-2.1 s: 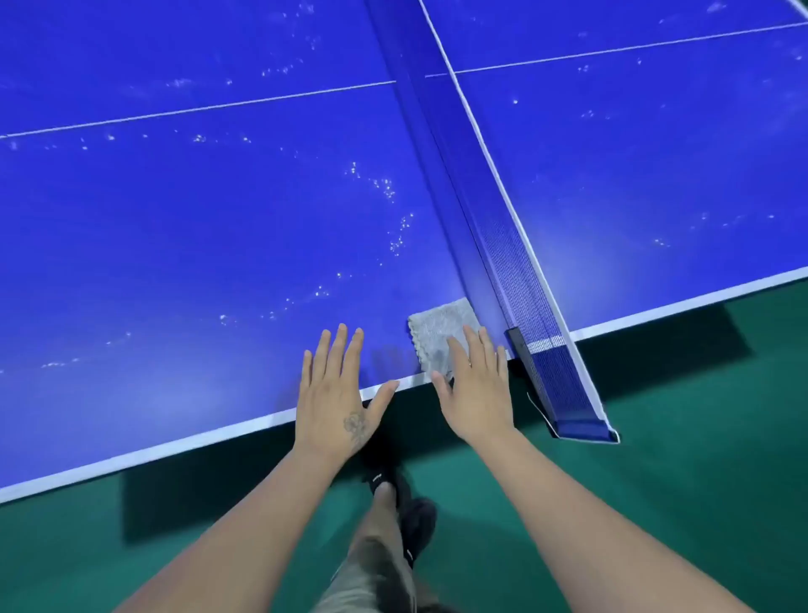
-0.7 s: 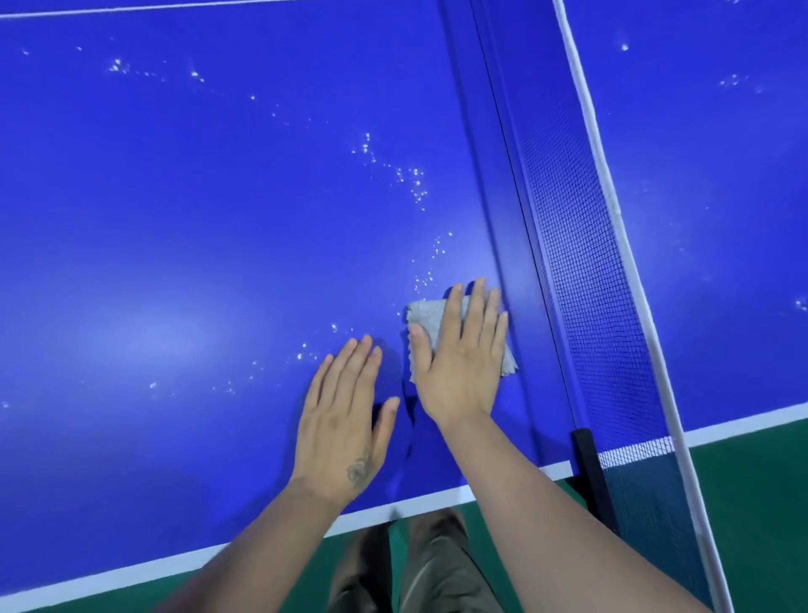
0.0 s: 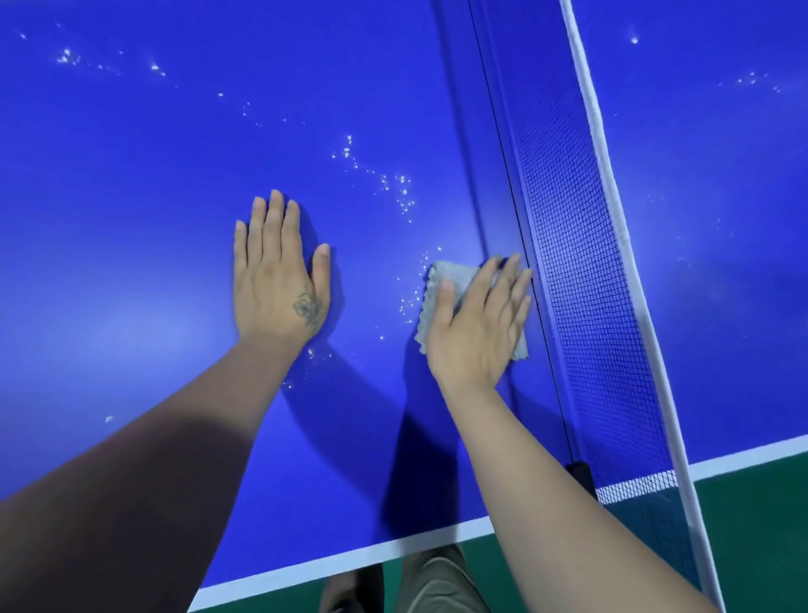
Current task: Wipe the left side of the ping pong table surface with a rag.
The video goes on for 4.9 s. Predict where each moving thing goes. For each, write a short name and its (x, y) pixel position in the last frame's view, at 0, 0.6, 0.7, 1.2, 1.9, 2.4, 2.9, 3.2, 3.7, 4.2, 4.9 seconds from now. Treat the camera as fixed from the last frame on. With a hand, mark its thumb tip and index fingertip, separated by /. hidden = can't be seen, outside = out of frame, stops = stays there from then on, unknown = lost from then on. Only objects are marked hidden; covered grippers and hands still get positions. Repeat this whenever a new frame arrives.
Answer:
gray cleaning rag: (472, 311) (475, 329) (484, 290) (401, 277) (436, 184) (445, 236) (367, 127) (406, 186) (447, 86) (405, 131) (339, 37)
left hand: (317, 244)/(282, 202) (314, 240)/(283, 201) (314, 241)/(283, 201) (315, 240)/(283, 200) (308, 217)/(284, 170) (310, 216)/(285, 168) (308, 215)/(281, 170) (304, 218)/(282, 170) (310, 164)/(260, 124) stops
right hand: (454, 281)/(503, 263) (440, 313)/(485, 272) (451, 271)/(499, 238) (361, 269)/(403, 221) (415, 152)/(454, 131) (408, 227)/(443, 181) (324, 104)/(372, 73) (367, 176)/(400, 131) (407, 62)/(453, 31) (365, 118)/(397, 71) (292, 22)/outside

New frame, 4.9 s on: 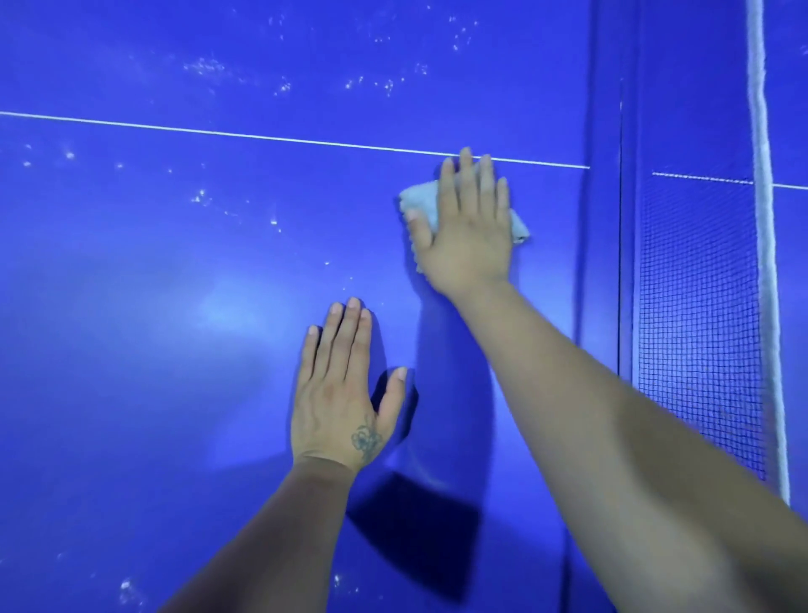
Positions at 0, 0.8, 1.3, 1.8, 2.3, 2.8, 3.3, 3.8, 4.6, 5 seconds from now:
gray cleaning rag: (461, 222) (439, 206) (398, 237) (398, 237) (355, 237) (386, 188) (330, 232) (392, 243) (385, 260) (312, 347)
left hand: (391, 365)/(355, 312) (390, 366)/(355, 312) (391, 364)/(354, 313) (394, 275)/(378, 243) (386, 254)/(369, 202) (427, 195)/(410, 145) (362, 241)/(358, 196) (429, 250)/(423, 202) (425, 273)/(418, 222) (346, 363)/(342, 312)
right hand: (416, 209)/(456, 164) (395, 184)/(444, 145) (449, 238)/(485, 202) (471, 265)/(511, 225) (473, 264)/(511, 224) (483, 267)/(511, 224) (490, 268)/(511, 224) (498, 265)/(511, 224) (495, 268)/(510, 225) (497, 286)/(498, 242)

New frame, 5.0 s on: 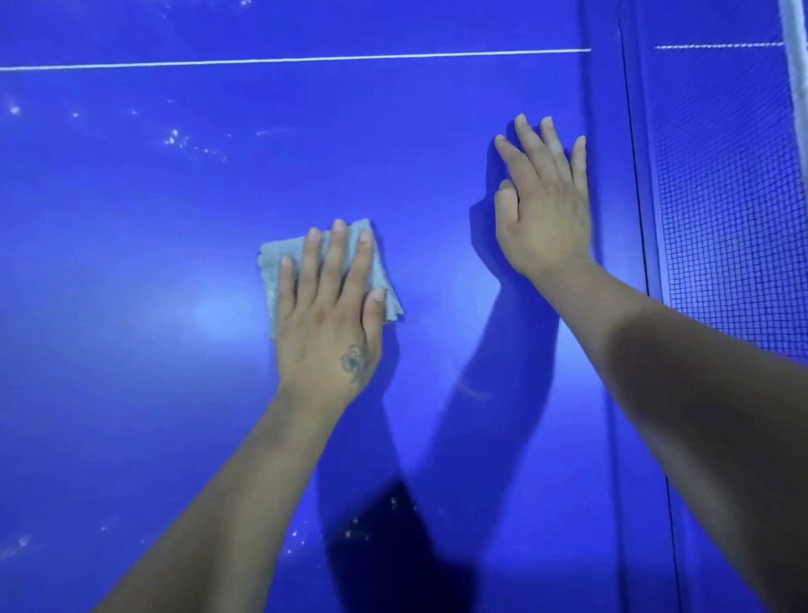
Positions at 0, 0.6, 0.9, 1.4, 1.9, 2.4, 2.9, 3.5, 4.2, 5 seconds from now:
gray cleaning rag: (328, 279) (421, 266) (376, 336) (414, 277) (363, 421) (397, 316) (345, 466) (429, 399) (351, 410) (319, 548)
left hand: (368, 288)/(354, 235) (468, 275)/(455, 217) (415, 352)/(409, 296) (463, 287)/(444, 231) (405, 439)/(396, 381) (444, 331)/(425, 272) (387, 491)/(385, 433) (478, 427)/(469, 363) (402, 425)/(376, 370) (368, 564)/(342, 504)
right hand: (514, 183)/(506, 141) (532, 253)/(517, 196) (529, 254)/(516, 197) (526, 247)/(517, 200) (518, 261)/(521, 212) (517, 356)/(525, 303) (517, 356)/(524, 304) (518, 350)/(522, 304) (509, 422)/(539, 363) (501, 473)/(527, 413)

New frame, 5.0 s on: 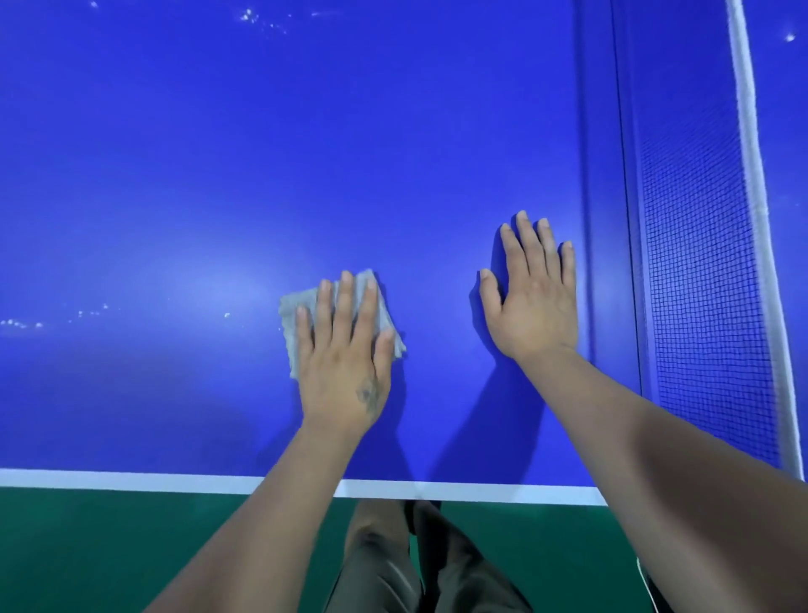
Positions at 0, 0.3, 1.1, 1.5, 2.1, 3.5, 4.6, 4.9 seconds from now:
gray cleaning rag: (340, 325) (405, 297) (403, 338) (355, 429) (324, 305) (250, 266) (246, 162) (296, 166)
left hand: (379, 330)/(361, 284) (450, 303)/(429, 255) (450, 352)/(437, 301) (401, 455)/(398, 399) (375, 315)/(351, 262) (282, 277)/(283, 231) (280, 163)/(271, 122) (331, 178)/(329, 131)
right hand: (492, 268)/(516, 224) (491, 268)/(514, 225) (488, 268)/(512, 228) (424, 284)/(442, 248) (416, 285)/(436, 243) (385, 219)/(405, 181) (386, 215)/(406, 183) (369, 135)/(393, 103)

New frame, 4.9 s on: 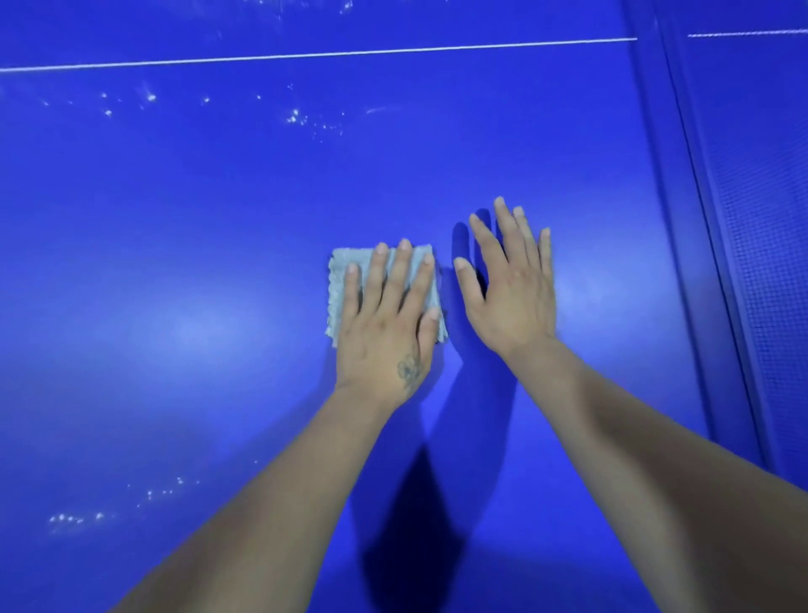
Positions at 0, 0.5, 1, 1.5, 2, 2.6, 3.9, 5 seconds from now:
gray cleaning rag: (385, 296) (312, 223) (364, 252) (326, 168) (362, 218) (395, 129) (294, 137) (212, 108)
left hand: (427, 306)/(418, 254) (354, 218)/(332, 174) (404, 260)/(394, 211) (367, 163)/(340, 119) (400, 232)/(396, 184) (436, 132)/(426, 91) (334, 143)/(315, 98) (255, 98)/(227, 58)
right hand: (465, 256)/(481, 215) (449, 228)/(469, 185) (462, 229)/(466, 188) (458, 172)/(471, 130) (455, 169)/(470, 127) (458, 168)/(471, 127) (469, 166)/(473, 131) (422, 146)/(464, 118)

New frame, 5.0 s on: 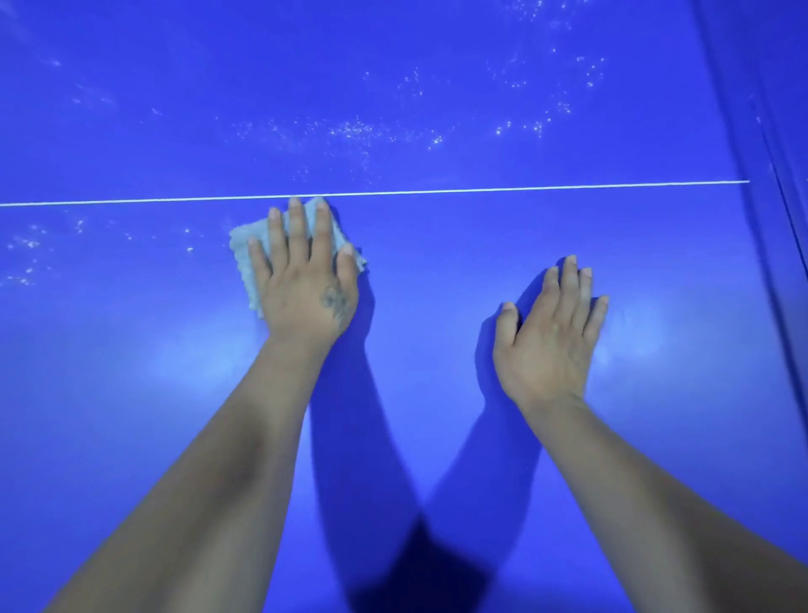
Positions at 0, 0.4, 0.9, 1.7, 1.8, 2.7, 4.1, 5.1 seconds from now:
gray cleaning rag: (295, 255) (346, 279) (256, 258) (284, 317) (269, 280) (263, 355) (363, 467) outside
left hand: (341, 247)/(314, 203) (389, 290)/(379, 241) (298, 253)/(276, 209) (326, 327)/(315, 276) (313, 286)/(294, 239) (309, 358)/(286, 308) (414, 484)/(404, 423) outside/(393, 587)
right hand: (515, 303)/(561, 269) (453, 300)/(488, 256) (450, 297)/(488, 256) (454, 300)/(487, 258) (454, 300)/(489, 259) (461, 306)/(485, 260) (465, 479)/(477, 420) (462, 489)/(474, 427)

